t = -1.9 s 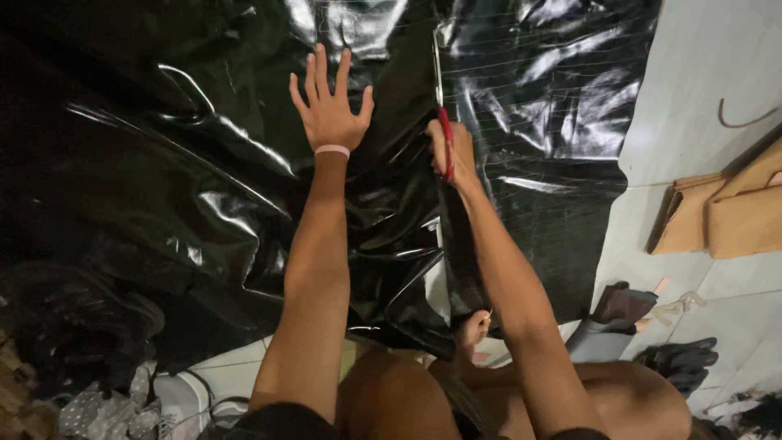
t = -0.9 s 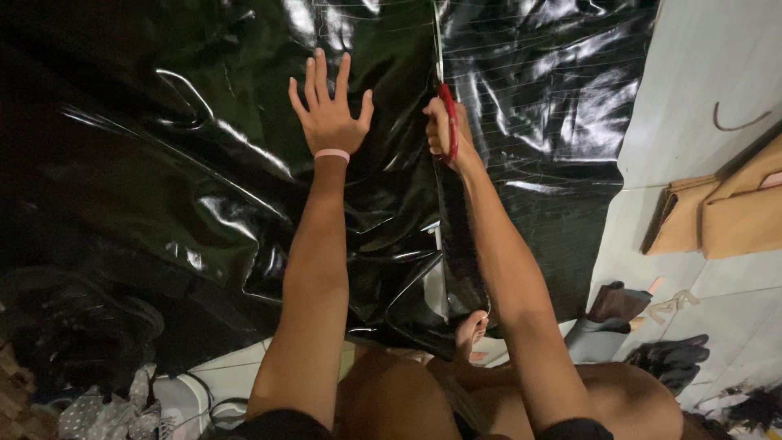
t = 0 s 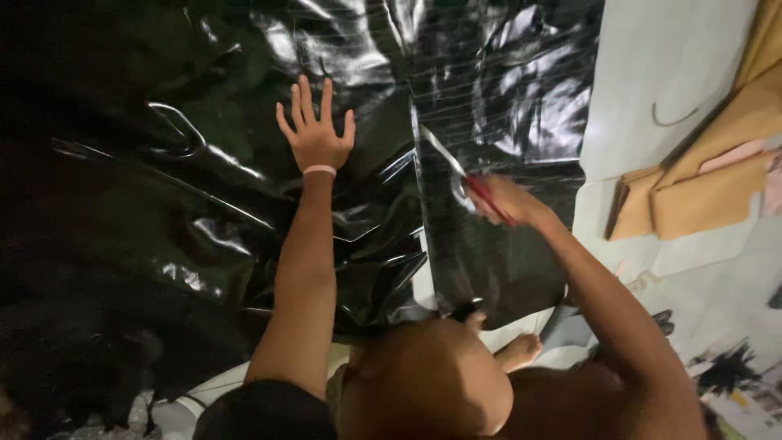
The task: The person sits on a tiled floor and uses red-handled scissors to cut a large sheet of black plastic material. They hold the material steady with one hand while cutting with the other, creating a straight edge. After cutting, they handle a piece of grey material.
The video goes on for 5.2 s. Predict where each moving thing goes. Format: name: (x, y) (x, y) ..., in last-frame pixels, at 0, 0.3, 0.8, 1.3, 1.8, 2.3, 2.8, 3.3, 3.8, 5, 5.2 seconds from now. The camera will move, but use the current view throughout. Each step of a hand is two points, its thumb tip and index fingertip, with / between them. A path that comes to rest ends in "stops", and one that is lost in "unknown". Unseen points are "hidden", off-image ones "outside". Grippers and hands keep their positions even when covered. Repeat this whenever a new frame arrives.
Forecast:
dark red scissors with silver blades: (470, 181) (538, 226) (538, 116) (563, 120) (569, 120) (531, 134) (512, 82) (491, 51) (472, 55) (446, 57) (434, 58)
large glossy black plastic sheet: (367, 171) (370, 165) (369, 137) (356, 110) (364, 79) (330, 53) (319, 65) (298, 85) (310, 89) (314, 93) (314, 98)
left hand: (348, 112)/(327, 80) (346, 110)/(328, 78) (349, 113)/(324, 80) (360, 110)/(326, 81) (423, 132)/(388, 90) (398, 98)/(381, 101) (391, 94)/(384, 102) (388, 119)/(379, 95) (391, 120)/(383, 98) stops
right hand: (469, 194)/(471, 202) (537, 230)/(555, 215) (537, 127)/(556, 98) (556, 130)/(560, 112) (558, 128)/(574, 124) (520, 139)/(534, 142) (500, 92)/(506, 88) (502, 64)/(500, 60) (484, 67)/(495, 75) (456, 64)/(462, 55) (447, 65)/(453, 65)

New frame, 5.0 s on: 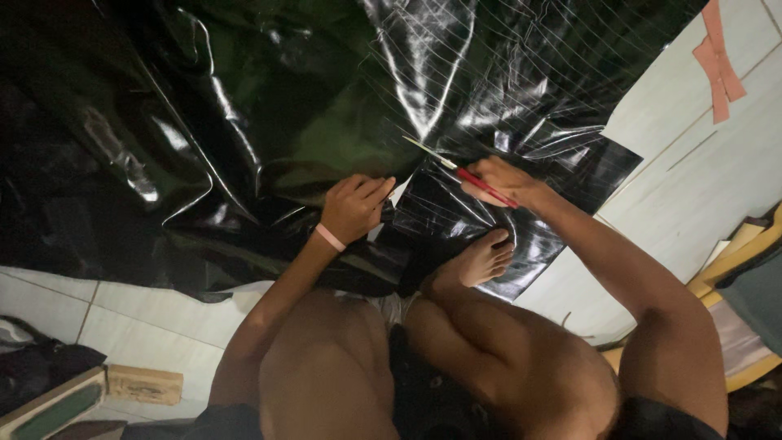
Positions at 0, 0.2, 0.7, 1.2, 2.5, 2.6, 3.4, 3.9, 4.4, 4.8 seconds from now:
dark red scissors with silver blades: (462, 174) (453, 169) (446, 163) (454, 164) (373, 136) (368, 132) (392, 125) (443, 180) (493, 162) (465, 175)
large glossy black plastic sheet: (342, 122) (339, 126) (339, 132) (338, 131) (336, 70) (336, 70) (336, 70) (336, 70) (352, 112) (344, 115)
left hand: (381, 198)/(393, 179) (382, 199)/(392, 180) (377, 199)/(391, 181) (379, 197)/(389, 180) (346, 140)/(363, 139) (330, 138)/(349, 149) (356, 124)/(373, 139) (410, 155)/(427, 153) (383, 177)/(383, 161) (378, 182)/(378, 160)
right hand: (464, 186)/(474, 182) (458, 184)/(462, 185) (449, 180)/(458, 181) (458, 180)/(470, 189) (405, 173)/(405, 136) (420, 152)/(421, 127) (438, 129)/(427, 165) (430, 214)/(419, 182) (475, 164)/(476, 162) (459, 201)/(471, 197)

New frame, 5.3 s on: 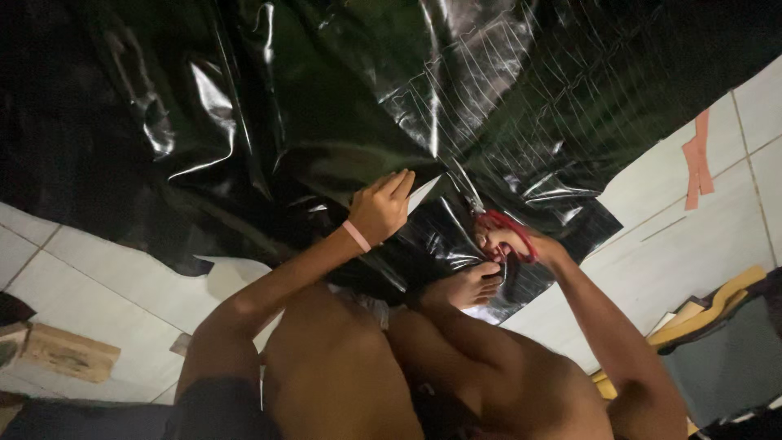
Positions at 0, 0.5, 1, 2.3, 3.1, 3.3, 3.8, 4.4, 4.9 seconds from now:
dark red scissors with silver blades: (485, 215) (461, 190) (465, 193) (440, 162) (425, 138) (423, 137) (444, 166) (385, 148) (85, 288)
large glossy black plastic sheet: (385, 128) (384, 132) (380, 134) (370, 135) (365, 133) (357, 132) (44, 213) stops
left hand: (405, 193)/(408, 171) (404, 203)/(412, 179) (404, 204)/(413, 182) (400, 210)/(410, 185) (395, 216)/(408, 189) (395, 216)/(406, 190) (396, 232)/(399, 194) (112, 287)/(105, 289) (120, 304)/(101, 299)
right hand: (485, 240)/(480, 242) (461, 212)/(463, 214) (460, 205)/(472, 212) (435, 177)/(435, 167) (420, 154)/(428, 162) (421, 153)/(426, 159) (442, 179)/(441, 182) (381, 179)/(389, 153) (77, 312)/(59, 297)

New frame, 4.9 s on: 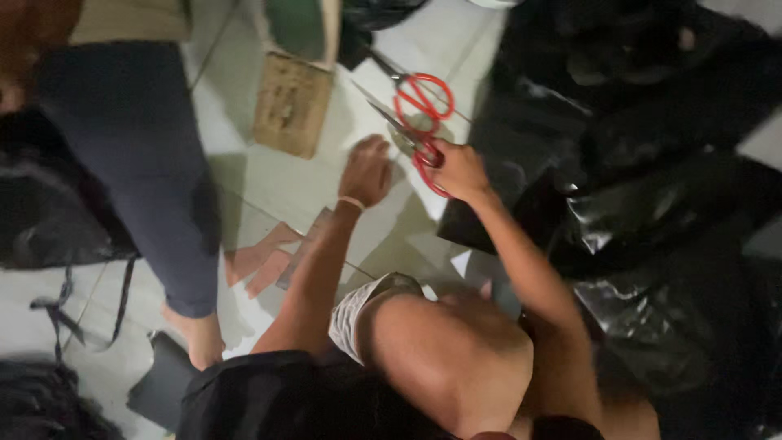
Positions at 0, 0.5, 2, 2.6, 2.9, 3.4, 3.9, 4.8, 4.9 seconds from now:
dark red scissors with silver blades: (418, 147) (312, 110) (447, 59) stops
bright red scissors with dark blades: (415, 93) (415, 93) (408, 90) (597, 246) outside outside outside (655, 417) (644, 393)
large glossy black plastic sheet: (678, 281) (678, 281) (678, 281) (678, 281) (678, 281) (678, 281) (730, 395) (652, 330) (687, 358)
left hand: (389, 166)/(387, 146) (389, 171)/(385, 153) (387, 168)/(382, 143) (390, 156)/(384, 133) (432, 213)/(435, 184) (511, 283)/(528, 251) (609, 359)/(644, 333) (698, 235)/(699, 224) (738, 306)/(749, 299)
right hand: (421, 164)/(427, 141) (331, 131)/(324, 99) (417, 118)/(422, 88) (556, 215)/(579, 229) (742, 432)/(705, 417) outside outside (636, 397)/(630, 381) (640, 389)/(632, 374)

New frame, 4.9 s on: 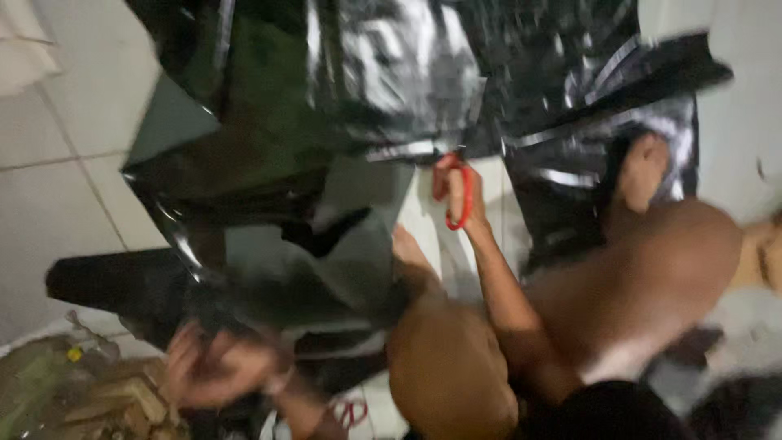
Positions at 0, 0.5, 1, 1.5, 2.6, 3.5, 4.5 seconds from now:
bright red scissors with dark blades: (457, 181) (442, 223) (422, 212) (423, 211) (420, 172) (419, 116) (418, 47)
large glossy black plastic sheet: (379, 110) (381, 113) (387, 121) (379, 122) (374, 119) (375, 104) (373, 51)
left hand: (318, 255)/(299, 233) (409, 173)/(389, 153) (411, 171)/(405, 168) (413, 177)/(408, 180) (405, 185)/(399, 188) (405, 189)/(398, 192) outside
right hand: (454, 159)/(442, 163) (437, 214)/(434, 234) (418, 203)/(416, 216) (418, 205)/(421, 213) (416, 166)/(416, 179) (416, 110)/(413, 133) (409, 32)/(409, 56)

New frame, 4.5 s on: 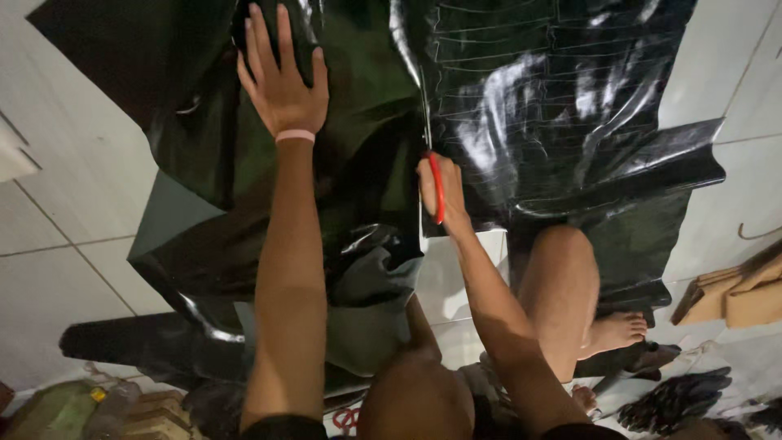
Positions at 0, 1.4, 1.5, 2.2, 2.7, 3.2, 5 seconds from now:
bright red scissors with dark blades: (433, 169) (430, 65) (434, 56) outside outside outside (560, 372)
large glossy black plastic sheet: (385, 159) (384, 113) (384, 107) (382, 109) (386, 109) (393, 104) (619, 297)
left hand: (313, 50)/(279, 11) (319, 58)/(281, 19) (322, 59)/(284, 18) (322, 62)/(286, 23) (324, 65)/(287, 26) (324, 54)/(288, 15) (488, 201)/(490, 183)
right hand: (425, 157)/(423, 173) (420, 60)/(423, 87) (418, 35)/(419, 64) outside/(410, 18) outside outside (555, 378)/(555, 369)

